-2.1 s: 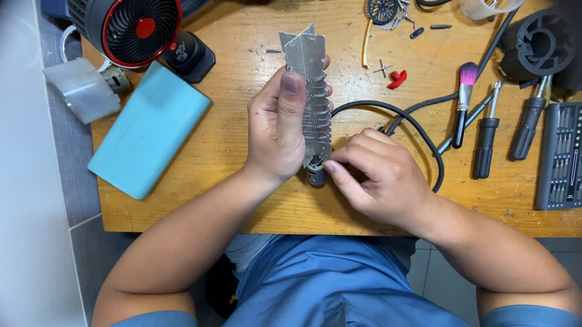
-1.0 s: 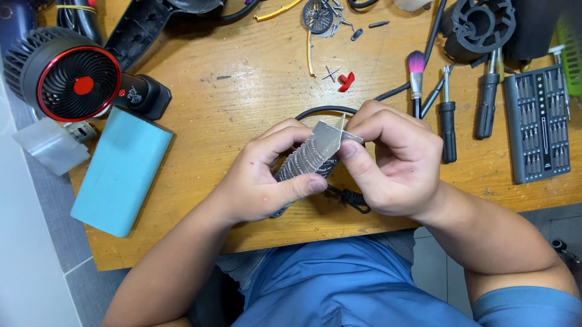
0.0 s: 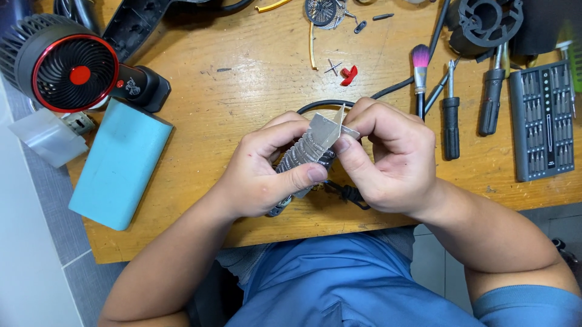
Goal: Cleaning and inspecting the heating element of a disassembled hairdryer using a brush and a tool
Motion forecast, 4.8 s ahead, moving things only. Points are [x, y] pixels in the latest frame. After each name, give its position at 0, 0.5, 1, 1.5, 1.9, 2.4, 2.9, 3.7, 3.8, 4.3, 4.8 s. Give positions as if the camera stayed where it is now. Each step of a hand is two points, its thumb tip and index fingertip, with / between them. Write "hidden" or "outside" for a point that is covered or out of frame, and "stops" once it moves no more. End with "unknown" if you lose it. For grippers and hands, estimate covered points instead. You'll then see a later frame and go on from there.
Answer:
gray coiled heating element with motor: [309, 154] [322, 141] [324, 138] [325, 138] [328, 136] [327, 134] [327, 133] [315, 120] [309, 117] [306, 107] [312, 109]
pink-bristled brush with black handle: [420, 89] [420, 89] [420, 89] [420, 89] [420, 89] [420, 89] [420, 89] [420, 89] [420, 89] [426, 56] [403, 68]
left hand: [324, 171]/[327, 141] [314, 190]/[325, 116] [315, 186]/[320, 155] [316, 185]/[303, 165] [318, 185]/[315, 159] [318, 182]/[313, 158] [316, 180]/[317, 157] [308, 172]/[321, 125] [306, 171]/[320, 118] [312, 155]/[313, 110] [318, 155]/[319, 114]
right hand: [337, 137]/[345, 144] [363, 110]/[370, 122] [362, 106]/[370, 118] [360, 107]/[369, 122] [364, 101]/[373, 116] [362, 101]/[371, 116] [368, 95]/[377, 110] [491, 52]/[487, 45] [461, 82]/[468, 71] [420, 94]/[435, 44] [415, 77]/[420, 56]

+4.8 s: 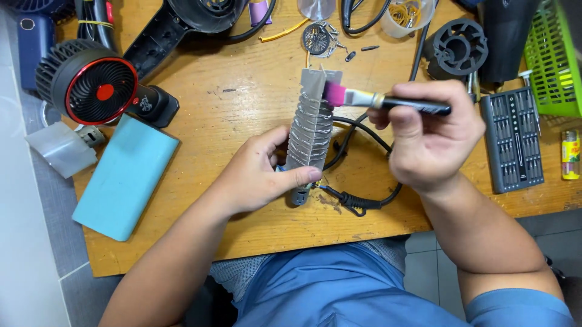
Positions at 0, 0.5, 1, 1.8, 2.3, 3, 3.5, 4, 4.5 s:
gray coiled heating element with motor: [312, 134] [314, 134] [295, 121] [295, 119] [293, 119] [300, 124] [304, 128] [305, 130] [311, 132]
pink-bristled brush with black handle: [386, 101] [393, 96] [350, 143] [343, 147] [348, 148] [345, 130] [347, 129] [351, 125] [366, 118]
left hand: [318, 174]/[318, 138] [318, 175]/[319, 148] [304, 154]/[307, 129] [305, 154]/[309, 133] [305, 154]/[306, 128] [308, 158]/[311, 135] [313, 163]/[317, 137] [314, 169]/[317, 143] [316, 173]/[319, 146]
right hand: [396, 108]/[400, 91] [401, 105]/[405, 88] [357, 147]/[360, 135] [361, 158]/[362, 138] [361, 164]/[364, 143] [354, 142]/[361, 128] [355, 140]/[364, 128] [366, 131]/[370, 117] [385, 128]/[390, 109]

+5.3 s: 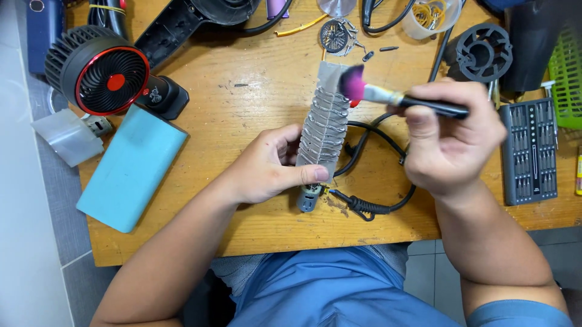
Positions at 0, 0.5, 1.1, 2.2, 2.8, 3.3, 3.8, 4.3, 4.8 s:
gray coiled heating element with motor: [325, 133] [328, 136] [326, 133] [323, 123] [308, 107] [291, 105] [275, 101] [275, 102] [283, 104]
pink-bristled brush with black handle: [401, 99] [439, 95] [431, 120] [406, 114] [374, 140] [344, 156] [339, 153] [338, 146] [335, 142]
left hand: [325, 175]/[327, 150] [324, 178]/[326, 158] [319, 172]/[325, 153] [315, 164]/[326, 143] [294, 129]/[305, 87] [271, 115]/[305, 109] [277, 114]/[296, 97] [277, 113]/[296, 98] [281, 115]/[302, 103]
right hand: [413, 106]/[420, 91] [460, 107]/[464, 87] [460, 125]/[451, 106] [416, 124]/[424, 107] [386, 149]/[389, 132] [351, 171]/[351, 150] [343, 167]/[347, 149] [342, 159]/[347, 144] [342, 158]/[346, 138]

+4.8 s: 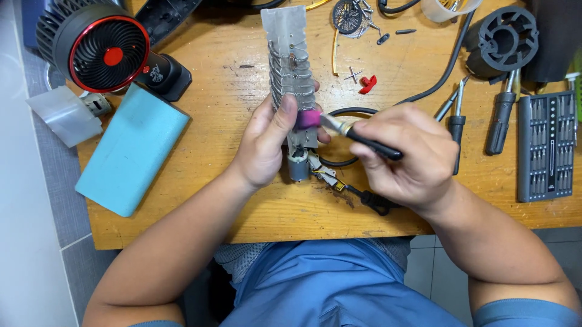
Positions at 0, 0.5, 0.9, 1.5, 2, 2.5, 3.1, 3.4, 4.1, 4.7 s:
gray coiled heating element with motor: [293, 89] [299, 93] [298, 93] [304, 99] [311, 103] [312, 106] [301, 101] [305, 101] [319, 107] [320, 106]
pink-bristled brush with black handle: [348, 131] [349, 135] [374, 128] [354, 141] [385, 118] [362, 137] [348, 144] [357, 133] [421, 109] [390, 133]
left hand: [291, 100]/[312, 89] [302, 114]/[310, 114] [288, 115]/[310, 103] [302, 118]/[317, 118] [312, 124]/[321, 105] [314, 126]/[322, 109] [297, 115]/[310, 117] [305, 118]/[320, 105] [319, 131]/[318, 125] [310, 125]/[317, 128]
right hand: [355, 148]/[360, 127] [356, 152]/[359, 131] [380, 143]/[386, 122] [360, 168]/[358, 135] [389, 129]/[390, 109] [365, 160]/[363, 134] [348, 163]/[344, 139] [357, 151]/[358, 128] [429, 134]/[431, 104] [396, 156]/[395, 126]

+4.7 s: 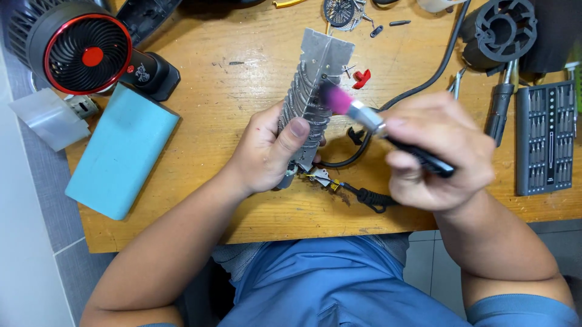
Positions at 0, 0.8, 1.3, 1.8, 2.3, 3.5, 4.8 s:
gray coiled heating element with motor: [312, 104] [324, 128] [330, 131] [332, 131] [332, 128] [298, 117] [321, 134]
pink-bristled brush with black handle: [384, 131] [396, 156] [399, 148] [397, 150] [393, 154] [415, 145] [376, 139]
left hand: [302, 124]/[310, 126] [330, 161]/[328, 129] [337, 169]/[327, 132] [341, 165]/[327, 129] [345, 163]/[326, 128] [270, 107]/[320, 127] [302, 124]/[333, 130]
right hand: [390, 155]/[389, 123] [353, 143]/[357, 121] [352, 136]/[359, 128] [355, 135]/[360, 126] [357, 130]/[365, 125] [378, 119]/[384, 101] [345, 124]/[348, 114]

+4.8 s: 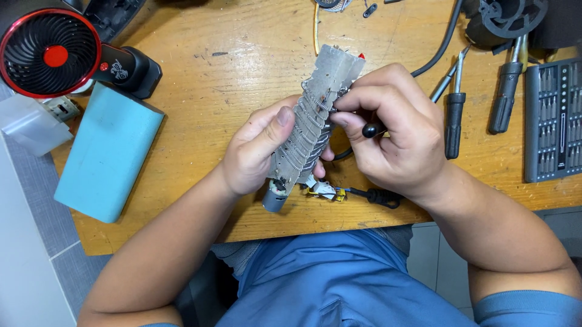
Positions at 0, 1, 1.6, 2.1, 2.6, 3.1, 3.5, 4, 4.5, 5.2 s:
pink-bristled brush with black handle: [372, 130] [375, 130] [372, 134] [379, 139] [380, 141] [396, 128] [390, 137] [382, 137] [369, 142] [385, 131]
left hand: [290, 115]/[326, 119] [295, 117]/[327, 111] [298, 119]/[317, 110] [298, 117]/[318, 110] [300, 119]/[322, 108] [302, 121]/[328, 106] [293, 112]/[331, 117] [288, 106]/[327, 124] [291, 108]/[324, 125] [293, 108]/[322, 118]

